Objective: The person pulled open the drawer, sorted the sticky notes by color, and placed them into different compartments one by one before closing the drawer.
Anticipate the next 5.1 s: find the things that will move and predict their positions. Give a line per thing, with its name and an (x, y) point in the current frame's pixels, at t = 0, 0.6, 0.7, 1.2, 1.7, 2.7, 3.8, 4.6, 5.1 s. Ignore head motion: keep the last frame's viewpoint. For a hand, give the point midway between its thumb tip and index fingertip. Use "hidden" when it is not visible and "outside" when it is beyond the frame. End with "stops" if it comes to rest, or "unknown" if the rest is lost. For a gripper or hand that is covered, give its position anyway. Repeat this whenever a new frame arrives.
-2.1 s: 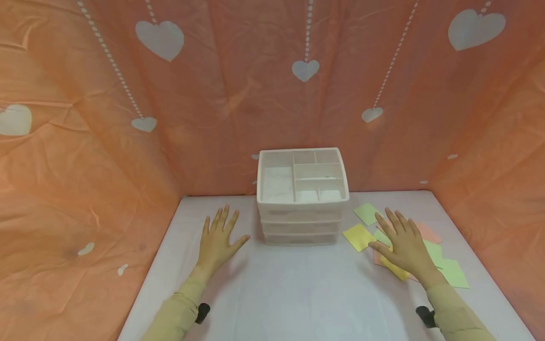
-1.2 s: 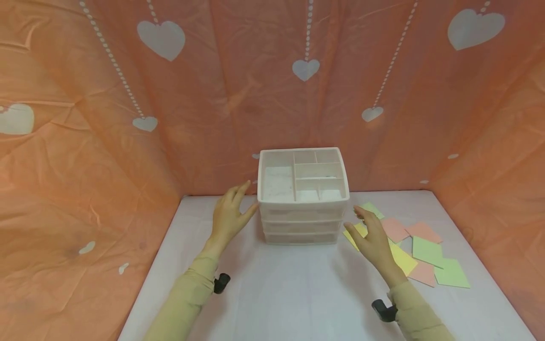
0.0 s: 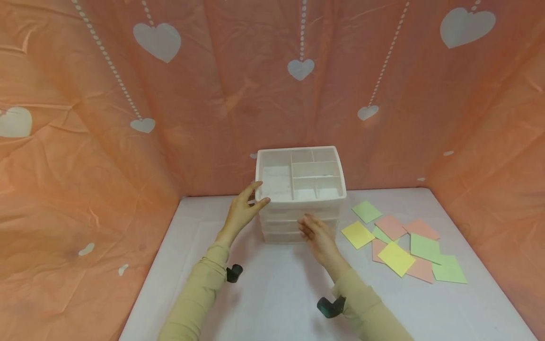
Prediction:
clear plastic drawer: (300, 213) (301, 214) (301, 215) (301, 219) (301, 224) (303, 236) stops
right hand: (302, 217) (301, 217) (302, 218) (300, 224) (303, 231) (304, 253) (332, 260) (388, 251) (399, 252)

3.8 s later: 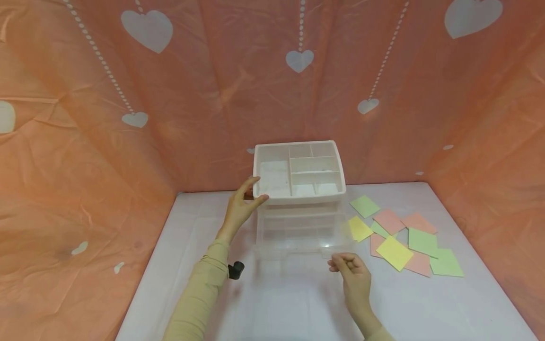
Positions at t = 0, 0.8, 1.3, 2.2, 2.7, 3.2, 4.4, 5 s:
yellow sticky note: (394, 253) (394, 253) (394, 253) (393, 252) (394, 254) (394, 255) (398, 247) (397, 237)
right hand: (331, 257) (387, 247) (398, 248) (398, 258) (398, 262) (398, 261) (410, 247) (412, 237)

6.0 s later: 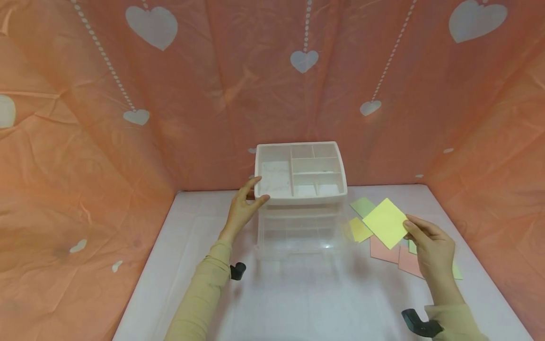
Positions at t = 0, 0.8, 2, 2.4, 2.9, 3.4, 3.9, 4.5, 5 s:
yellow sticky note: (387, 224) (344, 211) (297, 214) (292, 220) (291, 228) (288, 230) stops
right hand: (402, 218) (357, 205) (310, 207) (303, 211) (300, 216) (301, 218) (302, 212) (318, 202) (352, 195)

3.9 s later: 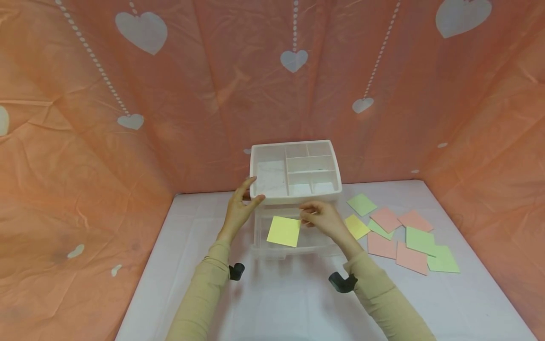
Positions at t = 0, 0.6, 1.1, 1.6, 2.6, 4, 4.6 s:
yellow sticky note: (355, 226) (355, 226) (355, 226) (355, 226) (355, 228) (361, 229) (370, 223)
right hand: (297, 211) (312, 200) (346, 192) (358, 204) (358, 230) (368, 226) (379, 219)

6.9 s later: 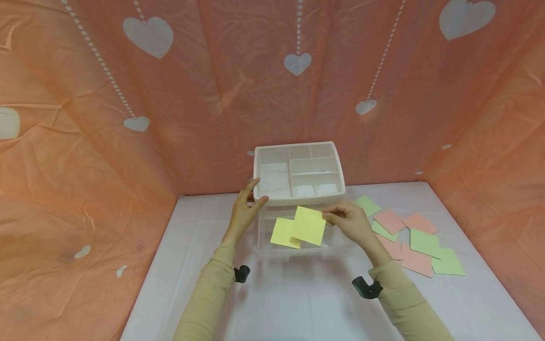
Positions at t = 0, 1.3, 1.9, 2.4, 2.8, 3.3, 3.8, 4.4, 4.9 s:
right hand: (319, 215) (318, 216) (317, 215) (322, 215) (329, 218) (330, 238) (318, 259) (308, 264) (306, 258)

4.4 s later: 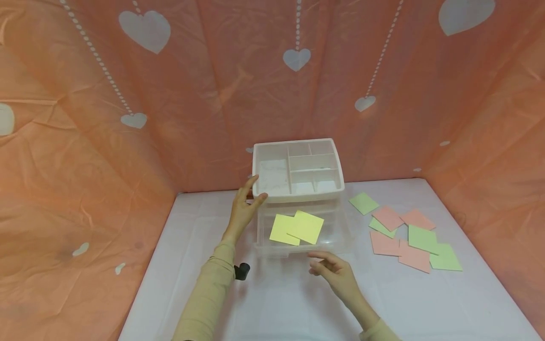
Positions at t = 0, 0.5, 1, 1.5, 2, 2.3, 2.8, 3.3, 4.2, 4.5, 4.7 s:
clear plastic drawer: (303, 244) (302, 239) (300, 229) (300, 220) (298, 213) (298, 209) stops
yellow sticky note: (284, 230) (283, 226) (283, 217) (283, 210) (281, 206) (281, 204) hidden hidden hidden hidden hidden
yellow sticky note: (306, 227) (305, 224) (304, 214) (303, 208) (302, 204) (300, 203) hidden hidden hidden hidden hidden
right hand: (307, 260) (306, 255) (303, 243) (301, 232) (298, 223) (297, 219) (295, 216) (297, 217) (333, 224) (352, 225) (363, 226)

